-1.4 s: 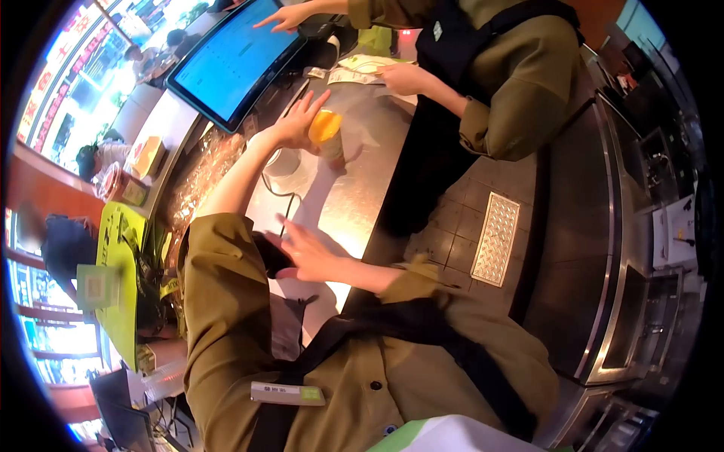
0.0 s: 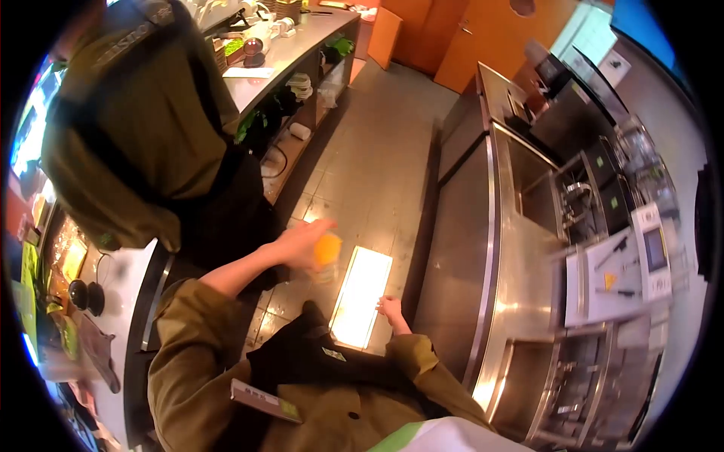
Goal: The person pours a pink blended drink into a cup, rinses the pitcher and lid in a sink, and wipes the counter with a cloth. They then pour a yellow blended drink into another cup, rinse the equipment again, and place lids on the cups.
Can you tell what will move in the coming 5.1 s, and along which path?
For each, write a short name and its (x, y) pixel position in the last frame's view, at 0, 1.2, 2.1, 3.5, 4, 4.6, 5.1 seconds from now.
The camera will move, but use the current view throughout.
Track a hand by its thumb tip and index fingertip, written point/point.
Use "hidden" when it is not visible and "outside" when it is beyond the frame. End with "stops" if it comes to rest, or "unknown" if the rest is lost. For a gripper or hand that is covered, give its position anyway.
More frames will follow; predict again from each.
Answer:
clear cup of yellow drink: (327, 255) (276, 35) hidden (282, 38) stops
round white sealing paper: hidden hidden (266, 58) (283, 52) (270, 63) (276, 61) hidden
left hand: (317, 269)/(332, 226) (286, 25)/(271, 19) (300, 68)/(303, 76) unknown
right hand: (380, 297)/(379, 299) (260, 23)/(259, 22) (276, 19)/(274, 21) unknown

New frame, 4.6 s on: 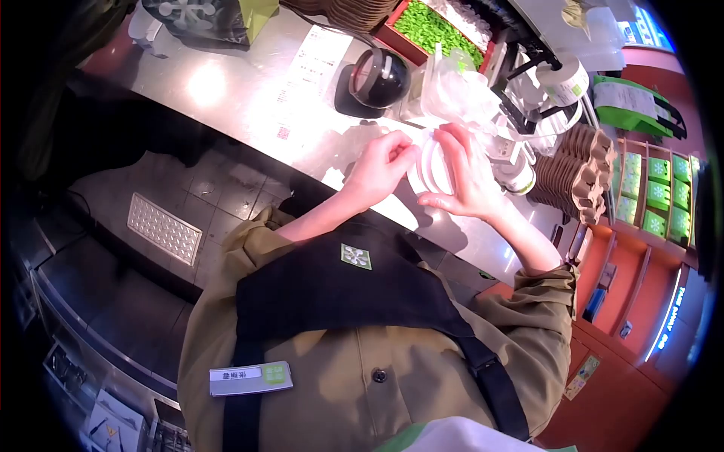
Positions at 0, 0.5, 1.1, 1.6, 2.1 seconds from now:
clear cup of yellow drink: (416, 172) (404, 158) (415, 161) (418, 165) (422, 165)
white plastic cup lid: (438, 166) (429, 160) (432, 150) (432, 156) (439, 156)
left hand: (416, 150)/(414, 155) (423, 150)/(419, 116) (439, 168)/(429, 129) (433, 199)/(423, 125) (439, 197)/(422, 124)
right hand: (425, 196)/(444, 132) (423, 181)/(432, 130) (442, 23)/(440, 17) (440, 36)/(438, 31) (499, 101)/(497, 93)

